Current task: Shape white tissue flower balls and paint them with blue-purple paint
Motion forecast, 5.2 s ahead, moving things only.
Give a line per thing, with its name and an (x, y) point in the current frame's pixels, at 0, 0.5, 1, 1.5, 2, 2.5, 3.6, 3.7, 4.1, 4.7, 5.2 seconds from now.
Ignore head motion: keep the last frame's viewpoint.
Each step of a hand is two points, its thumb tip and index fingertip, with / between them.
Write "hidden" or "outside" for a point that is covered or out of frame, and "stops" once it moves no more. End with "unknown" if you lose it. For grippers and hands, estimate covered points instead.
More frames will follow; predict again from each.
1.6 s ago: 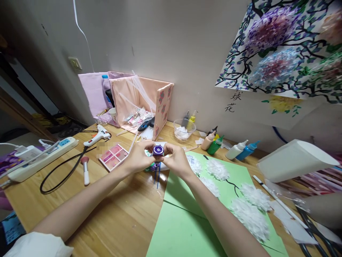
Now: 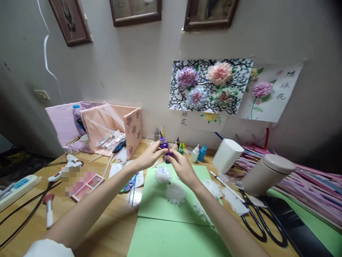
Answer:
purple paint bottle: (165, 148) (187, 145) (193, 154) (188, 160) (190, 164) (191, 165) stops
left hand: (168, 149)/(169, 148) (194, 146)/(193, 147) (200, 157)/(196, 158) (194, 165)/(188, 165) (196, 167)/(192, 167) (196, 169)/(192, 170) (202, 169)/(199, 168) (202, 170)/(199, 169) (203, 170)/(202, 167) (200, 171)/(198, 170) (201, 170)/(199, 170)
right hand: (167, 155)/(163, 153) (191, 152)/(186, 150) (199, 149)/(199, 148) (188, 155)/(193, 158) (189, 157)/(196, 160) (189, 158)/(196, 162) (196, 160)/(198, 159) (196, 160)/(200, 160) (198, 160)/(198, 161) (195, 161)/(197, 161) (194, 162)/(195, 160)

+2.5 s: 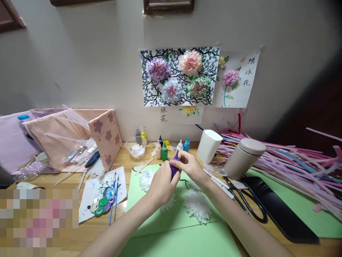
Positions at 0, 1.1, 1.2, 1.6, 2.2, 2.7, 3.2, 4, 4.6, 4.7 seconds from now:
purple paint bottle: (174, 166) (176, 168) (176, 168) (177, 169) (175, 167) (175, 167) (170, 163) (170, 152) stops
left hand: (178, 170)/(175, 172) (184, 171)/(182, 168) (184, 171)/(181, 170) (185, 172)/(184, 167) (183, 174)/(181, 171) (183, 173)/(182, 172) (178, 167)/(173, 169) (141, 141)/(146, 140) (145, 145)/(149, 145) (147, 146)/(150, 148)
right hand: (170, 161)/(178, 163) (177, 162)/(179, 160) (177, 162)/(181, 160) (178, 163)/(179, 162) (176, 164)/(179, 162) (174, 165)/(176, 162) (173, 161)/(179, 162) (169, 147)/(169, 147) (178, 150)/(174, 147) (183, 151)/(180, 152)

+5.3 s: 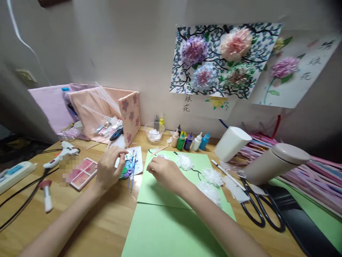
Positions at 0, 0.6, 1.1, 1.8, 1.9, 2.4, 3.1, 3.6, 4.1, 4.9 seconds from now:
blue paintbrush: (133, 173) (133, 173) (133, 173) (132, 163) (133, 164) (128, 182) (135, 170) (140, 172) stops
small paint palette: (127, 169) (127, 169) (127, 169) (120, 168) (120, 169) (123, 169) (120, 165) (125, 165) stops
left hand: (125, 155)/(127, 153) (125, 181)/(118, 160) (117, 164)/(117, 166) (114, 162)/(112, 165) (114, 163)/(112, 165) (118, 163)/(115, 166) (113, 161)/(115, 160) (119, 163)/(121, 162) stops
right hand: (153, 169)/(149, 172) (132, 184)/(134, 185) (130, 188)/(134, 188) (134, 177)/(135, 181) (138, 172)/(138, 178) (151, 165)/(149, 165) (146, 177)/(143, 175) (145, 176)/(138, 175) (145, 177)/(140, 183) (145, 176)/(140, 182)

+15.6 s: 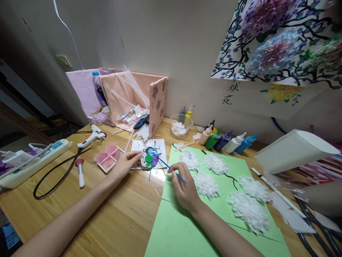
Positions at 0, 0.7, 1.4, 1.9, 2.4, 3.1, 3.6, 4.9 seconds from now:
blue paintbrush: (172, 170) (172, 169) (172, 170) (172, 170) (172, 169) (174, 170) (174, 169) (180, 168)
right hand: (173, 174)/(169, 175) (174, 172)/(169, 176) (174, 173)/(168, 176) (174, 172)/(168, 175) (175, 171)/(169, 174) (176, 173)/(171, 174) (179, 170)/(172, 173) (185, 169)/(178, 171)

